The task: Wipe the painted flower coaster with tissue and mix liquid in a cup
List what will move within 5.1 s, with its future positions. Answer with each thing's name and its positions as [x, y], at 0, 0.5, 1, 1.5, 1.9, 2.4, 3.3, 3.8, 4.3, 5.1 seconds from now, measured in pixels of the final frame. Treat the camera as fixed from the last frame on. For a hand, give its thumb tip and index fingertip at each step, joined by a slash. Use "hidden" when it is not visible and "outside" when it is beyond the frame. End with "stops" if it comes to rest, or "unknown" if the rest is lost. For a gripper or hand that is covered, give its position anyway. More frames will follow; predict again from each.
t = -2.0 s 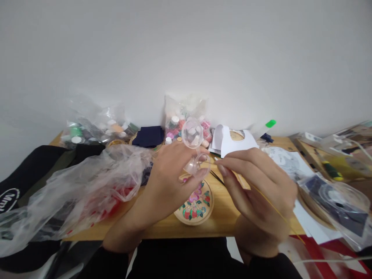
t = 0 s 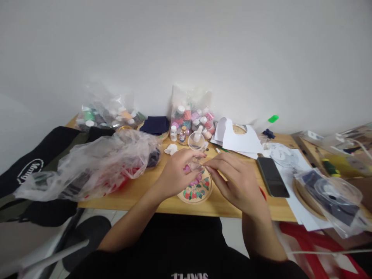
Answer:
small clear plastic cup with hinged lid: [195, 162] [192, 173] [193, 173] [193, 173] [194, 171] [196, 171] [196, 171] [195, 173] stops
thin yellow stirring stick: [224, 180] [216, 190] [216, 190] [218, 190] [224, 190] [226, 189] [225, 191] [224, 192] [226, 189] [226, 188]
left hand: [201, 166]/[206, 158] [198, 175]/[200, 168] [199, 174]/[201, 169] [199, 174]/[201, 168] [201, 173]/[202, 166] [201, 172]/[204, 166] [202, 172]/[205, 167] [201, 174]/[203, 169] stops
right hand: [208, 167]/[203, 166] [204, 181]/[199, 181] [204, 182]/[199, 181] [203, 177]/[199, 175] [205, 172]/[202, 171] [208, 172]/[204, 171] [209, 178]/[205, 177] [209, 181]/[204, 181] stops

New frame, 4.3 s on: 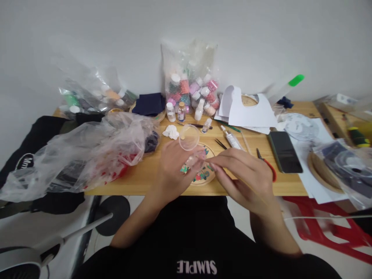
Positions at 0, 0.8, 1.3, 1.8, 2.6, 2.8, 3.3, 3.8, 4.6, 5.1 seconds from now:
small clear plastic cup with hinged lid: [195, 159] [195, 160] [195, 160] [195, 160] [190, 160] [189, 159] [191, 147] [193, 111] [187, 122] [198, 128]
thin yellow stirring stick: [235, 175] [234, 173] [234, 169] [231, 174] [224, 178] [222, 176] [235, 171] [255, 137] [252, 169] [251, 181]
left hand: [202, 158]/[206, 153] [202, 158]/[205, 154] [202, 159]/[204, 154] [202, 159]/[203, 153] [198, 157]/[199, 152] [196, 157]/[197, 151] [199, 147]/[204, 138] [203, 120]/[221, 95] [194, 122]/[208, 103] [199, 129]/[214, 111]
right hand: [213, 167]/[206, 167] [214, 168]/[208, 167] [212, 165]/[209, 170] [211, 168]/[207, 171] [204, 167]/[200, 167] [201, 167]/[197, 167] [208, 151]/[204, 150] [222, 112]/[215, 122] [202, 139]/[197, 138] [215, 139]/[208, 148]

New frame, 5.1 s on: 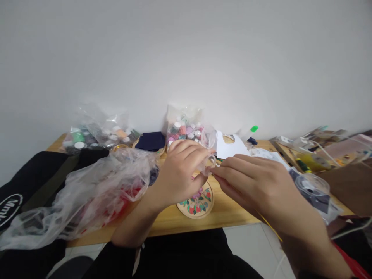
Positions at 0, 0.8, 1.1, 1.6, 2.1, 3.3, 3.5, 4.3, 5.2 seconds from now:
small clear plastic cup with hinged lid: [206, 164] [208, 165] [208, 164] [207, 164] [207, 164] [208, 166] [207, 166] [209, 169] [209, 172]
thin yellow stirring stick: [244, 195] [247, 193] [247, 188] [246, 187] [247, 189] [249, 192] [246, 193] [251, 195] [253, 202]
right hand: [220, 171]/[215, 177] [221, 171]/[214, 171] [223, 169]/[215, 170] [222, 168]/[214, 168] [222, 169]/[214, 169] [223, 171]/[213, 171] [222, 173]/[212, 173] [222, 175]/[213, 176] [222, 180]/[214, 180]

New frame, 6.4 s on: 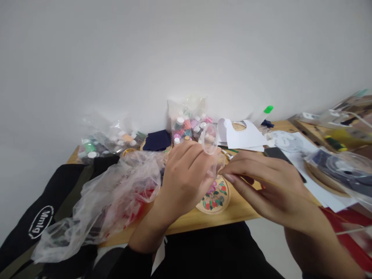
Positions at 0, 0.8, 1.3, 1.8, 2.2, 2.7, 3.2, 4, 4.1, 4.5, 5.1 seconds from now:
small clear plastic cup with hinged lid: [212, 165] [211, 165] [211, 166] [211, 166] [210, 166] [211, 166] [211, 166] [210, 167] [210, 167] [215, 168] [221, 183]
left hand: [209, 161]/[219, 158] [208, 159]/[220, 153] [209, 159]/[219, 154] [209, 159]/[217, 156] [208, 160]/[218, 157] [211, 161]/[217, 159] [209, 160]/[217, 157] [208, 161]/[216, 160] [208, 160]/[216, 160] [216, 162]/[221, 160] [223, 177]/[226, 172]
right hand: [229, 172]/[222, 174] [228, 167]/[222, 170] [228, 168]/[223, 172] [228, 168]/[222, 171] [229, 168]/[223, 170] [227, 173]/[222, 175] [228, 170]/[223, 172] [228, 170]/[223, 173] [228, 170]/[222, 173] [233, 171]/[230, 176] [238, 187]/[230, 186]

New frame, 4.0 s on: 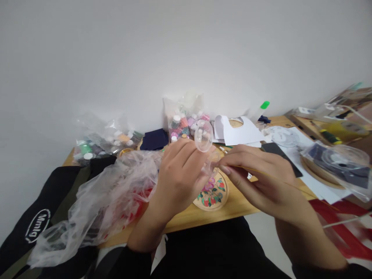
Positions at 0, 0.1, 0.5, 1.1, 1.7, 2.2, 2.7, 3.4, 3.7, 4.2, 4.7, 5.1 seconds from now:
small clear plastic cup with hinged lid: [206, 164] [206, 164] [211, 166] [218, 180] [205, 195] [203, 197] [201, 202] [200, 199] stops
thin yellow stirring stick: [258, 178] [258, 177] [264, 182] [258, 189] [231, 194] [228, 194] [225, 195] [222, 193] stops
left hand: [205, 158]/[212, 157] [204, 158]/[211, 158] [212, 159]/[216, 157] [220, 174]/[222, 169] [211, 192]/[207, 190] [211, 189]/[208, 190] [208, 191]/[206, 192] [206, 188]/[204, 191] [206, 188]/[203, 192] [207, 190]/[204, 192] [209, 190]/[205, 193] [211, 190]/[206, 193]
right hand: [224, 168]/[219, 171] [224, 167]/[218, 170] [229, 169]/[226, 173] [235, 184]/[227, 183] [216, 195]/[212, 198] [214, 196]/[212, 200] [211, 201]/[207, 202] [207, 196]/[207, 202] [207, 196]/[207, 204] [207, 196]/[206, 204] stops

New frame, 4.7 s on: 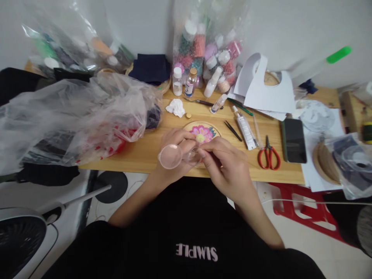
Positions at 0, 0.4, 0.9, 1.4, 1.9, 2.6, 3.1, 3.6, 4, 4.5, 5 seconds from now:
thin yellow stirring stick: [221, 155] [221, 155] [221, 158] [222, 156] [222, 154] [227, 152] [225, 154] [226, 150] [231, 148] [233, 156] [235, 162]
left hand: [203, 148]/[197, 150] [206, 149]/[198, 150] [204, 150]/[200, 153] [206, 153]/[201, 152] [208, 158]/[214, 138] [206, 155]/[198, 149] [208, 157]/[200, 149] [210, 155]/[202, 149] [207, 152]/[199, 147] [203, 149]/[197, 149] [203, 150]/[197, 148]
right hand: [201, 151]/[195, 156] [202, 153]/[196, 158] [201, 158]/[196, 162] [201, 157]/[196, 160] [202, 157]/[197, 160] [205, 155]/[200, 158] [204, 155]/[199, 160] [206, 153]/[203, 159] [207, 153]/[202, 150] [212, 160]/[202, 160] [217, 160]/[207, 157]

